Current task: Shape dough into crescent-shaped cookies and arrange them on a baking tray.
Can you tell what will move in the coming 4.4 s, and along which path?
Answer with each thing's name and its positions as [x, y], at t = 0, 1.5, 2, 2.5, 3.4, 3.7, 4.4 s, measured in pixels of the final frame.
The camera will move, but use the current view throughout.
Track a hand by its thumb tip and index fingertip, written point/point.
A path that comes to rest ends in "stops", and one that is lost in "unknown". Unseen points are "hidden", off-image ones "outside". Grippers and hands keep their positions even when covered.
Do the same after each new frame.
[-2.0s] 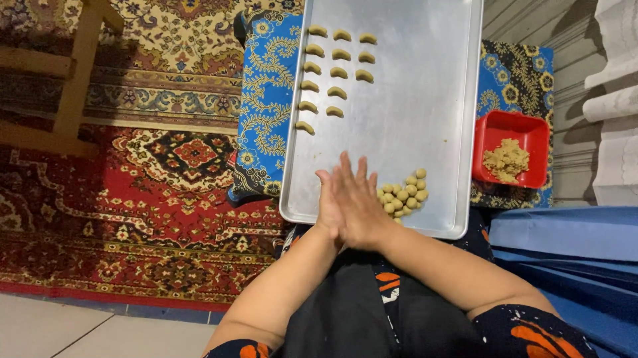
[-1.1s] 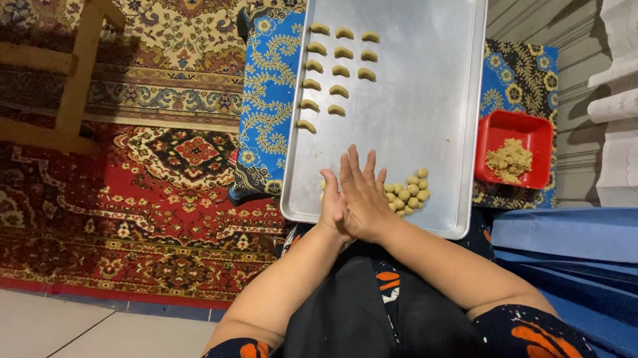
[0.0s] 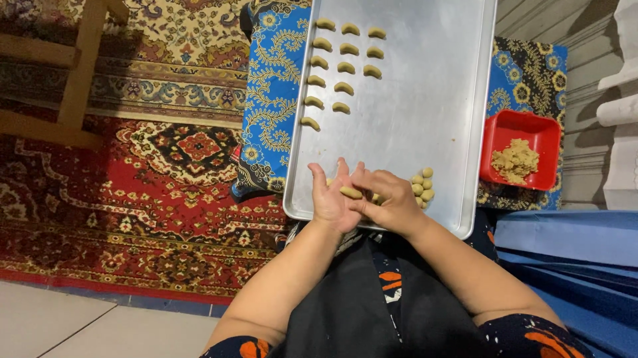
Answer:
piece of cookie dough: [351, 192] [339, 126] [347, 135] stops
left hand: [305, 167]/[342, 156] [329, 163]/[329, 165] [329, 159]/[331, 157] [345, 168]/[338, 162] [344, 190]/[333, 181] [313, 177]/[299, 168] [301, 182]/[288, 174]
right hand: [347, 204]/[351, 179] [339, 130]/[342, 122] [356, 152]/[365, 130] [403, 200]/[404, 180] [418, 205]/[426, 189] [447, 185]/[457, 175] [470, 189]/[477, 188]

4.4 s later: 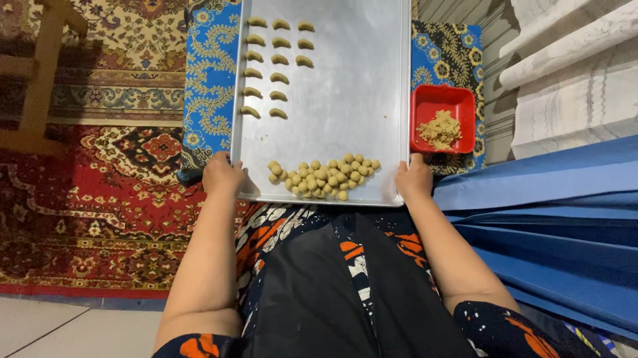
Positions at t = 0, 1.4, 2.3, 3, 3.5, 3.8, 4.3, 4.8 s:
left hand: [242, 165]/[230, 158] [331, 147]/[367, 161] [334, 140]/[359, 150] [320, 145]/[349, 164] [307, 150]/[367, 155] [309, 137]/[382, 146] [311, 152]/[362, 157] [304, 145]/[359, 146]
right hand: [402, 161]/[409, 160] [332, 210]/[339, 181] [315, 209]/[341, 140] [313, 221]/[326, 159] [339, 171]/[360, 126] [324, 183]/[355, 129] [318, 186]/[343, 140] [318, 204]/[339, 147]

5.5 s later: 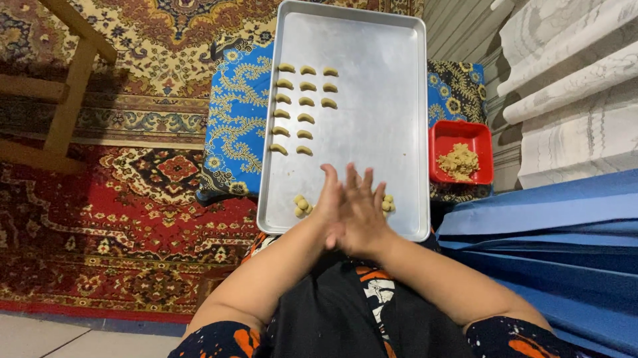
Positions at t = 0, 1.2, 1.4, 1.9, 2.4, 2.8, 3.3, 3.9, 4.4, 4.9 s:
left hand: [321, 159]/[381, 163] [316, 150]/[359, 161] [325, 185]/[368, 177] [313, 162]/[356, 161] [314, 159]/[357, 151] [311, 155]/[358, 152] [301, 159]/[343, 169] [342, 161]/[350, 163] [334, 163]/[347, 164] [339, 169]/[345, 165]
right hand: [327, 236]/[339, 176] [326, 211]/[347, 164] [335, 192]/[359, 144] [316, 233]/[334, 169] [331, 178]/[362, 136] [330, 183]/[351, 138] [344, 180]/[350, 147] [346, 204]/[345, 199] [342, 199]/[341, 192] [350, 207]/[346, 201]

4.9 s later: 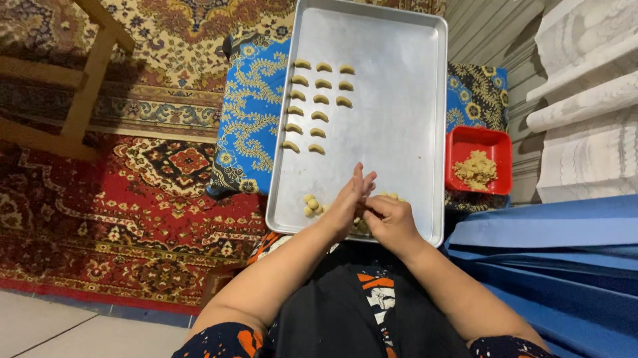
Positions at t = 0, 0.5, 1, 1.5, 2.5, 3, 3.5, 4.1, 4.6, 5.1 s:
piece of cookie dough: hidden [381, 120] [368, 70] [365, 56] [366, 64] stops
left hand: [353, 170]/[358, 164] [344, 158]/[341, 156] [342, 159]/[343, 155] [337, 155]/[339, 152] [355, 167]/[346, 160] [356, 162]/[365, 172] [328, 159]/[380, 160] [326, 158]/[373, 153] [330, 157]/[375, 161] [318, 198]/[355, 150]
right hand: [362, 208]/[358, 203] [383, 128]/[387, 119] [369, 80]/[374, 71] [366, 67]/[369, 59] [391, 178]/[393, 177] [353, 201]/[358, 192] [359, 203]/[364, 156] [331, 231]/[349, 172] [346, 180]/[371, 146] [322, 219]/[351, 162]

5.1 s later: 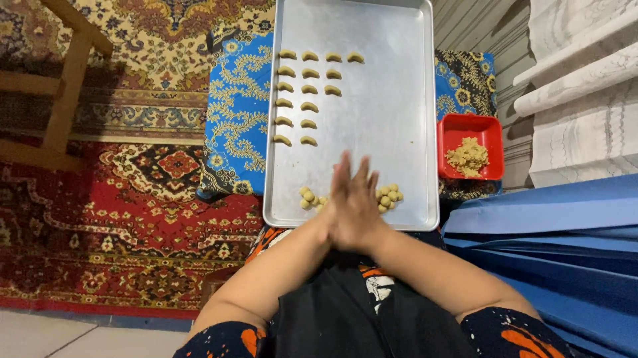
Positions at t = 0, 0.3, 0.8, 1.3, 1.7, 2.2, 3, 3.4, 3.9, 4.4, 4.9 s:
piece of cookie dough: hidden hidden hidden hidden hidden hidden hidden [342, 199] [344, 188] [356, 125] [353, 75]
left hand: [317, 202]/[351, 149] [330, 162]/[385, 177] [318, 212]/[345, 169] [315, 162]/[373, 167] [313, 165]/[357, 168] [314, 172]/[356, 165] [310, 163]/[366, 162] [297, 165]/[350, 159] [335, 154]/[342, 158] [331, 151]/[338, 157] [331, 147]/[338, 153]
right hand: [322, 221]/[347, 162] [329, 196]/[359, 147] [333, 208]/[355, 153] [335, 200]/[357, 153] [342, 192]/[363, 150] [329, 214]/[356, 157] [324, 217]/[352, 151] [336, 213]/[343, 189] [347, 194]/[346, 185] [359, 129]/[360, 125] [354, 79]/[357, 72]

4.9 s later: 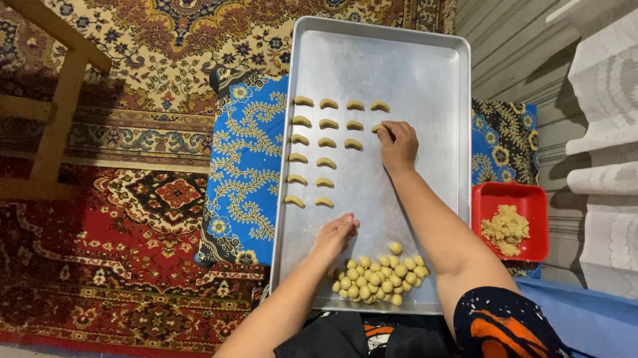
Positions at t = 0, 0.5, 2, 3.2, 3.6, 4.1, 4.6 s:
piece of cookie dough: [378, 128] [378, 124] [386, 175] stops
piece of cookie dough: [396, 248] [396, 248] [376, 300] hidden hidden hidden hidden
left hand: [349, 215]/[356, 218] [349, 217]/[350, 215] [354, 252]/[404, 262] [341, 292]/[388, 276] [333, 351]/[369, 276] [328, 277]/[390, 264] [329, 288]/[385, 266]
right hand: [378, 131]/[382, 124] [376, 128]/[380, 119] [381, 292]/[381, 259] [341, 352]/[373, 275] [338, 337]/[371, 268] [346, 341]/[379, 266] [350, 304]/[386, 252]

